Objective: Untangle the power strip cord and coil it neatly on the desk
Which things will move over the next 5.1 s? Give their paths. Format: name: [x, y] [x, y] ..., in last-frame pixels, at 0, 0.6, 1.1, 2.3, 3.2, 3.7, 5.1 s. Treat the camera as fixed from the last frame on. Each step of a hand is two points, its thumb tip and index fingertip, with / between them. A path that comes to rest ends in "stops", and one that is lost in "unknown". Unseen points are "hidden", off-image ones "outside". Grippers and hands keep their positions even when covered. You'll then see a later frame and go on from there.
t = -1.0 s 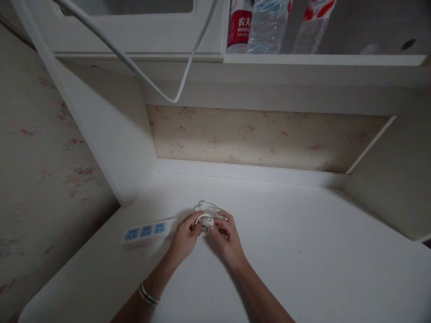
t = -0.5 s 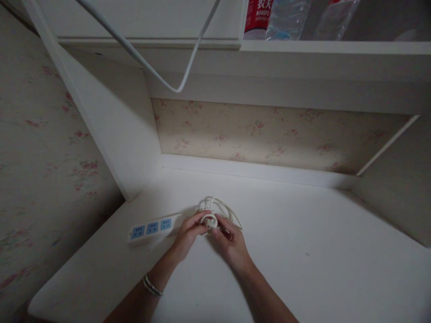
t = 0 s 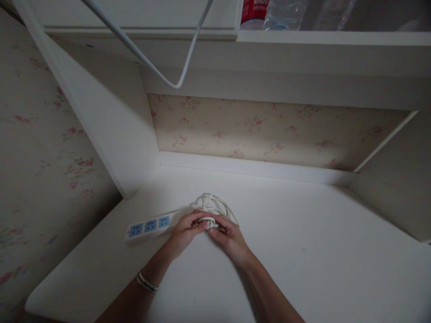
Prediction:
left hand: [209, 223]/[213, 217] [206, 219]/[211, 218] [205, 216]/[208, 213] [202, 219]/[201, 211] [201, 216]/[196, 208] [198, 212]/[193, 207] [207, 218]/[206, 220]
right hand: [211, 229]/[207, 216] [209, 225]/[209, 222] [220, 217]/[218, 219] [221, 216]/[224, 219] [225, 214]/[229, 228] [211, 224]/[215, 242] [219, 222]/[213, 224]

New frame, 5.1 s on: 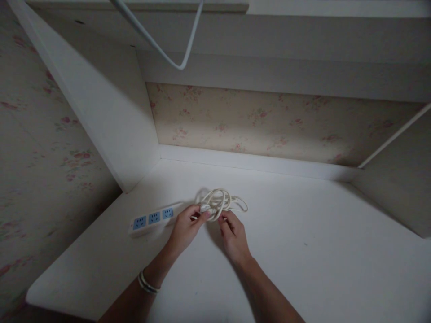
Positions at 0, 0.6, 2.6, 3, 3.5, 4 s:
white power strip with cord: [213, 205] [212, 209] [218, 213] [219, 218] [218, 217] [214, 222]
left hand: [209, 213]/[207, 215] [212, 221]/[208, 218] [208, 222]/[207, 207] [211, 227]/[213, 224] [208, 219]/[212, 214] [208, 211]/[208, 223]
right hand: [221, 217]/[214, 219] [217, 218]/[220, 207] unknown

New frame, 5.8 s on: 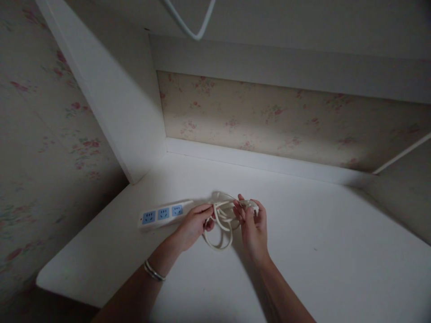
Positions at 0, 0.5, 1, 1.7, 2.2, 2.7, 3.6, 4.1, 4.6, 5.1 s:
white power strip with cord: [222, 217] [221, 218] [221, 215] [220, 207] [220, 206] [219, 204] [220, 205] [221, 207] [222, 206] [226, 207]
left hand: [217, 208]/[218, 214] [218, 213]/[224, 211] [220, 214]/[223, 214] [211, 203]/[210, 212] [178, 189]/[185, 202] [178, 190]/[185, 201] [218, 211]/[218, 210] [219, 215]/[220, 211] [217, 213]/[222, 215] [215, 216]/[220, 203]
right hand: [249, 208]/[250, 200] [242, 209]/[244, 203] [228, 216]/[223, 209] [232, 212]/[234, 209] [241, 206]/[238, 214] [233, 212]/[229, 202] [231, 210]/[231, 212] [227, 216]/[229, 212] [231, 213]/[232, 212] [255, 204]/[250, 204]

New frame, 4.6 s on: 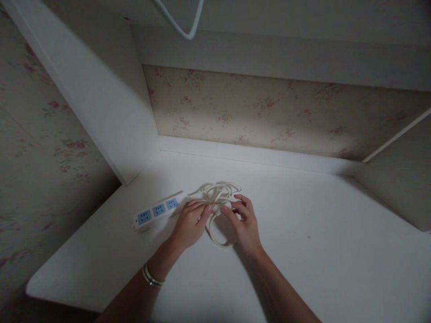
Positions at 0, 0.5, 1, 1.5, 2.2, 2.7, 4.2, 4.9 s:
white power strip with cord: [216, 202] [221, 203] [221, 206] [222, 210] [215, 203] [217, 205] [219, 207] [220, 210]
left hand: [211, 209]/[217, 211] [210, 212]/[215, 199] [212, 214]/[219, 214] [216, 214]/[217, 220] [207, 206]/[208, 206] [214, 210]/[216, 206] [209, 202]/[210, 213] [207, 199]/[212, 207]
right hand: [226, 208]/[226, 207] [249, 197]/[244, 198] [245, 200]/[241, 203] [242, 201]/[236, 199] [295, 197]/[289, 201] unknown

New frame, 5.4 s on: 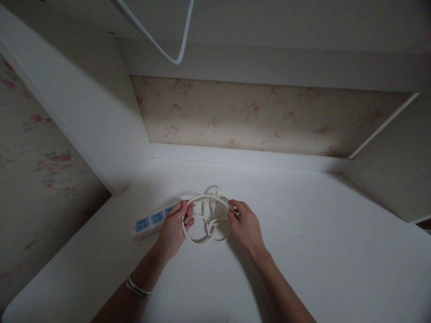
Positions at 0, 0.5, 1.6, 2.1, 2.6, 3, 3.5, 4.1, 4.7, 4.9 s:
left hand: [189, 202]/[190, 210] [187, 202]/[189, 210] [208, 221]/[215, 219] [215, 235]/[224, 221] [211, 221]/[218, 215] [213, 225]/[216, 211] [209, 213]/[212, 221] [187, 202]/[194, 207] [177, 199]/[176, 213] [177, 199]/[174, 210]
right hand: [232, 212]/[227, 203] [229, 213]/[225, 213] [229, 211]/[225, 207] [236, 210]/[232, 201] [231, 211]/[224, 207] [233, 207]/[227, 201] [231, 205]/[231, 200] [240, 203]/[237, 200] [237, 206]/[240, 222] [238, 204]/[235, 212]

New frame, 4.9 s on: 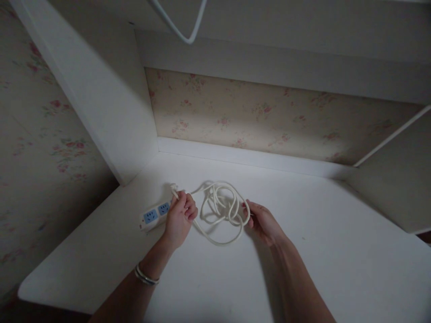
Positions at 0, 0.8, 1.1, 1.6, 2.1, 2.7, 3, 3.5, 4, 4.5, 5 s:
white power strip with cord: [218, 209] [217, 202] [217, 200] [216, 201] [220, 201] [219, 201] [215, 197] [217, 200] [216, 201] [217, 202] [223, 199]
left hand: [189, 192]/[185, 202] [198, 207]/[187, 203] [203, 201]/[194, 199] [208, 202]/[202, 201] [220, 213]/[223, 217] [220, 214]/[221, 218] [202, 197]/[202, 196] [200, 195]/[200, 194] [203, 197]/[205, 197] [207, 201]/[210, 198] [204, 199]/[207, 203]
right hand: [246, 201]/[242, 209] [236, 215]/[229, 215] [237, 211]/[232, 208] [224, 216]/[223, 209] [219, 216]/[211, 213] [226, 208]/[223, 213] [236, 205]/[233, 208] [261, 201]/[258, 210] [251, 211]/[249, 219] [248, 220]/[242, 227] [291, 195]/[285, 196]

